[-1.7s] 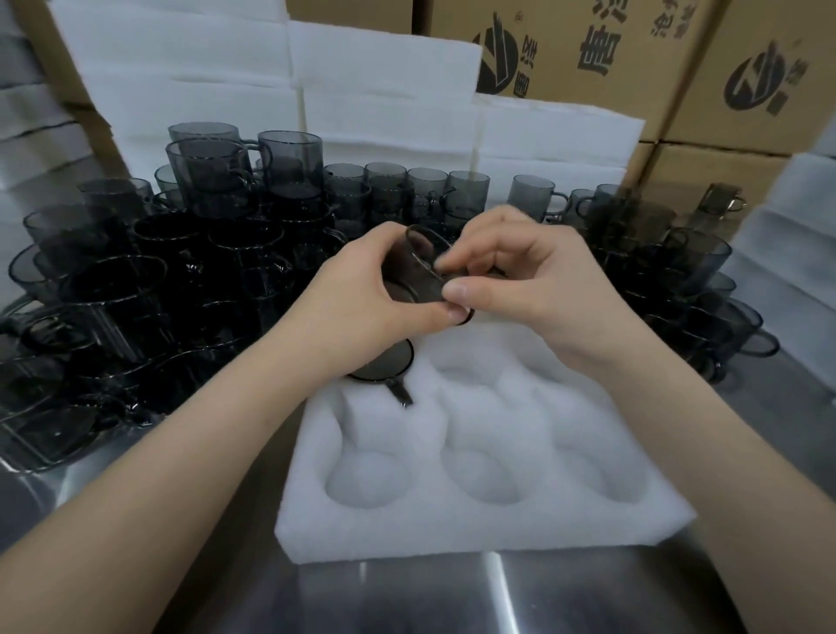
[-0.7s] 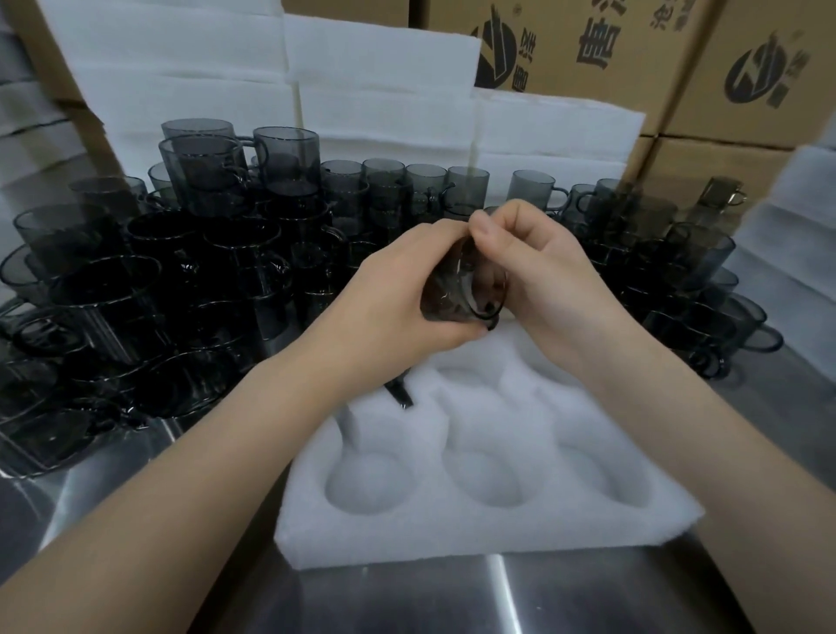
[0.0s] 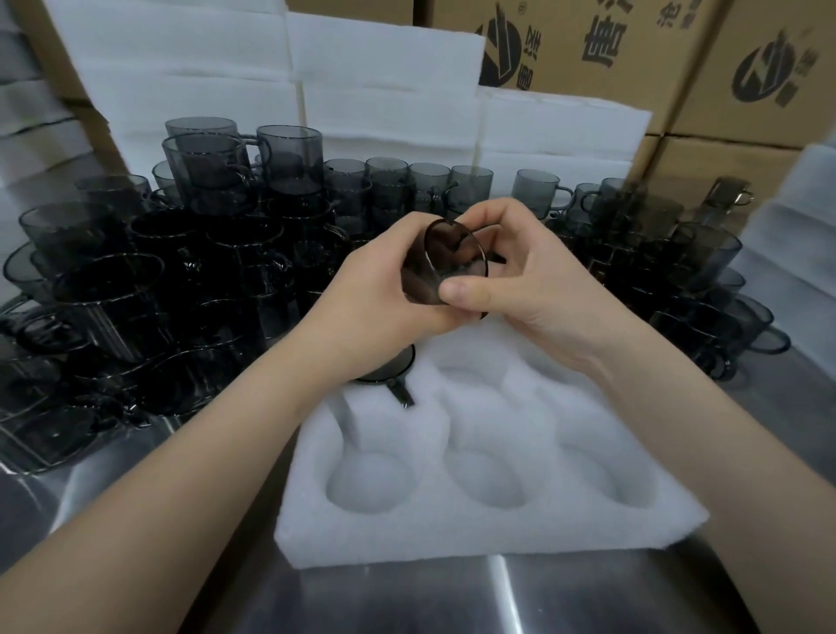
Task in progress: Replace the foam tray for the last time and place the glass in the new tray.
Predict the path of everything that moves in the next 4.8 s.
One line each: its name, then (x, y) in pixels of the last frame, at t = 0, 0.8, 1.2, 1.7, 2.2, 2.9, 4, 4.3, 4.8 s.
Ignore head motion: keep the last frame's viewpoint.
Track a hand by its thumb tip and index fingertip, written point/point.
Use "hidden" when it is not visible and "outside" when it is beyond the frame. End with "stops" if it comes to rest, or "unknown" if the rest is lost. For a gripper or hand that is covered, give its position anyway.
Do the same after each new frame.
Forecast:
smoky gray glass mug: (443, 265) (418, 240) (406, 254) (398, 264) (422, 250) (418, 246) (418, 237) (415, 238) (417, 245)
left hand: (479, 310)/(468, 242) (463, 257)/(425, 207) (443, 258)/(417, 226) (401, 208)/(412, 230) (411, 228)/(436, 209) (472, 281)/(423, 204) (477, 267)/(436, 198) (446, 219)/(437, 223) (376, 186)/(431, 214)
right hand: (441, 296)/(455, 235) (454, 245)/(444, 281) (443, 266)/(452, 291) (422, 289)/(440, 308) (463, 238)/(476, 274) (459, 237)/(468, 288) (466, 227)/(463, 280) (467, 222)/(467, 275) (459, 241)/(460, 286)

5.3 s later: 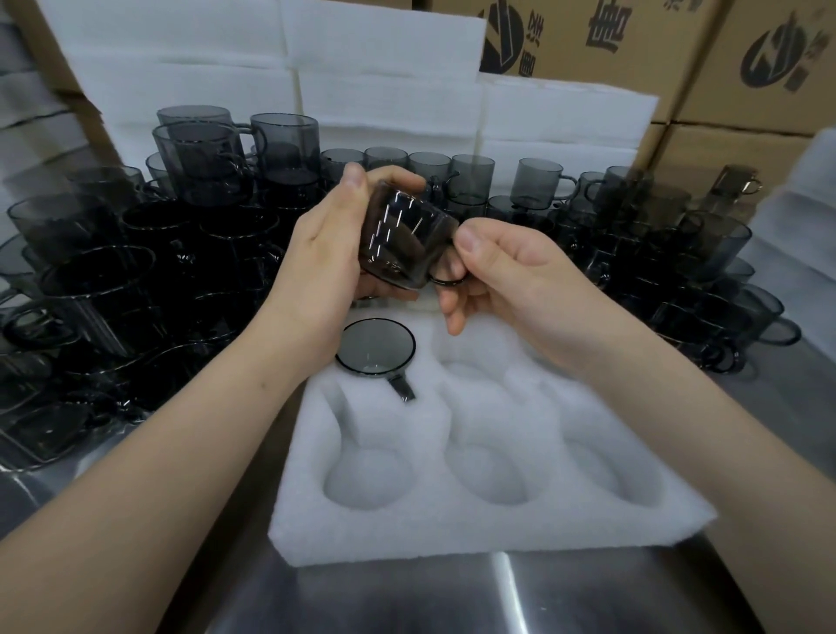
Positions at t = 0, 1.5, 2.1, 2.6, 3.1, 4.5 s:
smoky gray glass mug: (406, 237) (433, 248) (431, 244) (427, 258) (430, 266) (461, 252)
left hand: (358, 160)/(427, 184) (451, 219)/(436, 179) (465, 237)/(437, 226) (431, 199)/(401, 227) (423, 203)/(434, 206) (416, 197)/(426, 251)
right hand: (454, 234)/(458, 278) (424, 308)/(434, 197) (414, 309)/(427, 213) (410, 315)/(418, 217) (405, 303)/(408, 216) (473, 293)/(454, 204)

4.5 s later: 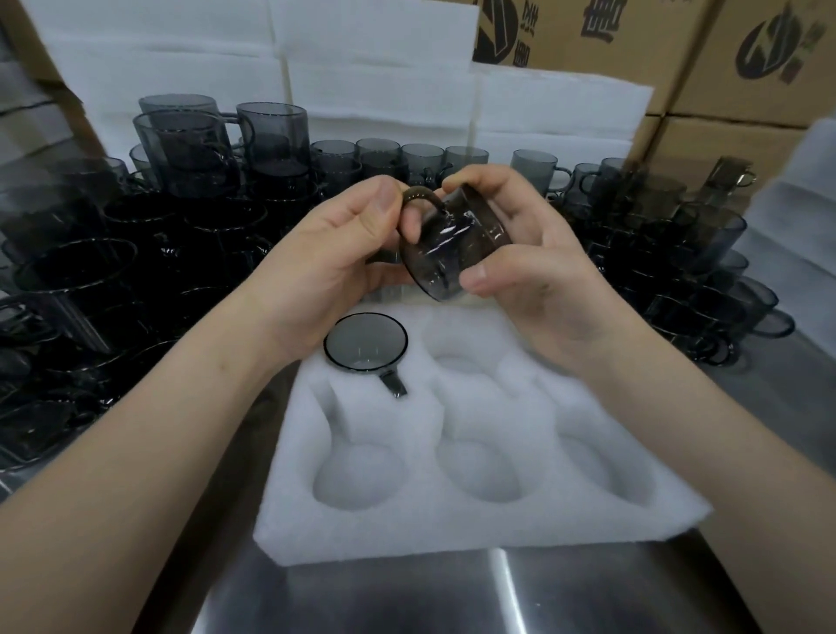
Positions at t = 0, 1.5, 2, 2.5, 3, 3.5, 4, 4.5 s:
smoky gray glass mug: (453, 243) (461, 252) (445, 245) (466, 228) (452, 248) (473, 224) (465, 237) (448, 225)
left hand: (407, 187)/(417, 242) (403, 192)/(420, 242) (393, 192)/(410, 230) (464, 213)/(453, 192) (431, 183)/(393, 222) (438, 228)/(431, 211) (431, 210)/(408, 228) (398, 179)/(427, 188)
right hand: (466, 285)/(446, 194) (447, 242)/(439, 208) (436, 242)/(445, 200) (466, 220)/(413, 214) (461, 237)/(423, 213) (496, 200)/(395, 212) (464, 223)/(410, 227) (451, 246)/(431, 179)

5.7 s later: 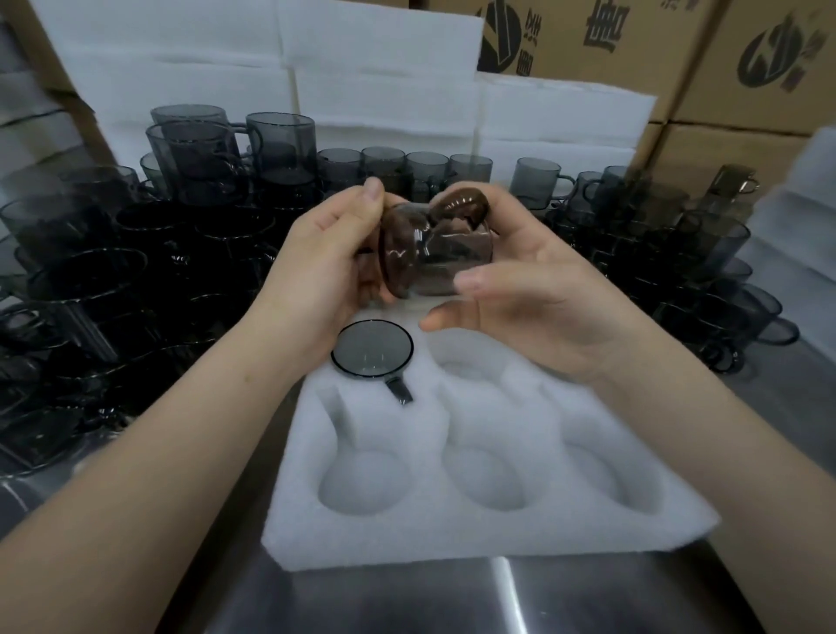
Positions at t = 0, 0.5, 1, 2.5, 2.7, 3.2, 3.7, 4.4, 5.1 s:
smoky gray glass mug: (436, 251) (454, 303) (481, 337) (470, 350) stops
smoky gray glass mug: (713, 246) (713, 246) (713, 246) (713, 246) (688, 225) (410, 235) (421, 240) (431, 232) (436, 233)
left hand: (380, 184)/(416, 218) (405, 219)/(428, 245) (426, 255)/(434, 263) (429, 267)/(444, 280) (429, 268)/(443, 281) (471, 288)/(432, 209) (462, 299)/(444, 220) (453, 300)/(446, 205) (475, 290)/(467, 203)
right hand: (452, 287)/(432, 209) (464, 305)/(436, 254) (464, 380)/(416, 344) (661, 252)/(679, 232) (692, 242)/(677, 200) (446, 257)/(426, 232) (432, 278)/(439, 228) (467, 210)/(466, 218) (414, 264)/(464, 222)

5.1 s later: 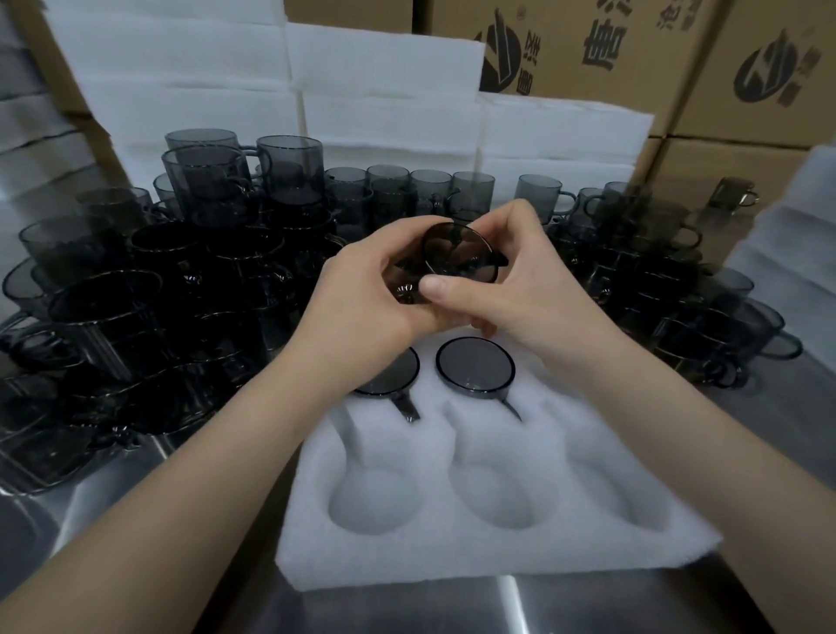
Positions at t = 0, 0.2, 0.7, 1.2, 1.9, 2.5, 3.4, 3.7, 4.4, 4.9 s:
smoky gray glass mug: (445, 264) (452, 277) (422, 240) (450, 279) (435, 267) (424, 252) (417, 236) (418, 239) (423, 241) (430, 263)
left hand: (480, 308)/(471, 224) (478, 329)/(477, 230) (442, 290)/(393, 213) (476, 336)/(471, 240) (470, 317)/(455, 233) (455, 285)/(427, 208) (438, 254)/(426, 219) (403, 220)/(429, 249) (448, 285)/(409, 219) (460, 307)/(433, 197)
right hand: (420, 284)/(469, 242) (423, 264)/(484, 251) (477, 214)/(433, 204) (441, 258)/(466, 240) (456, 273)/(443, 227) (472, 212)/(463, 254) (480, 221)/(469, 262) (470, 226)/(438, 252) (481, 206)/(470, 279) (475, 216)/(492, 287)

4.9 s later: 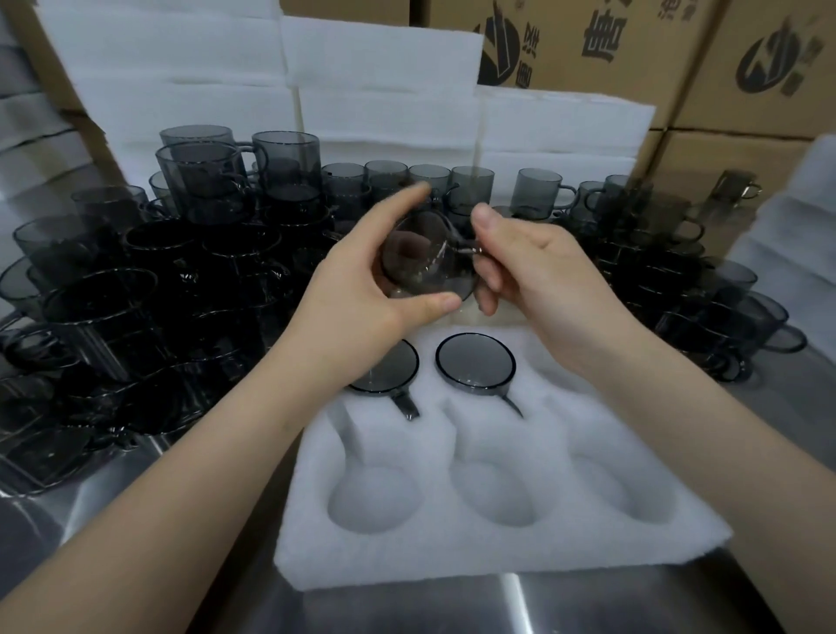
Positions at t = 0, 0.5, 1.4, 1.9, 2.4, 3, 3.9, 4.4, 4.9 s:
smoky gray glass mug: (428, 259) (449, 264) (471, 270) (453, 257) (477, 267) (477, 277) (511, 291) (533, 310) (513, 301)
left hand: (460, 303)/(431, 192) (455, 292)/(444, 225) (481, 338)/(476, 220) (486, 318)/(466, 189) (486, 322)/(478, 203) (500, 340)/(489, 228) (516, 349)/(503, 232) (488, 348)/(506, 266) (511, 365)/(523, 236)
right hand: (474, 210)/(491, 282) (467, 217)/(419, 225) (494, 203)/(444, 228) (476, 199)/(431, 232) (479, 202)/(448, 238) (498, 190)/(454, 233) (522, 191)/(495, 251) (503, 193)/(523, 257) (511, 183)/(499, 247)

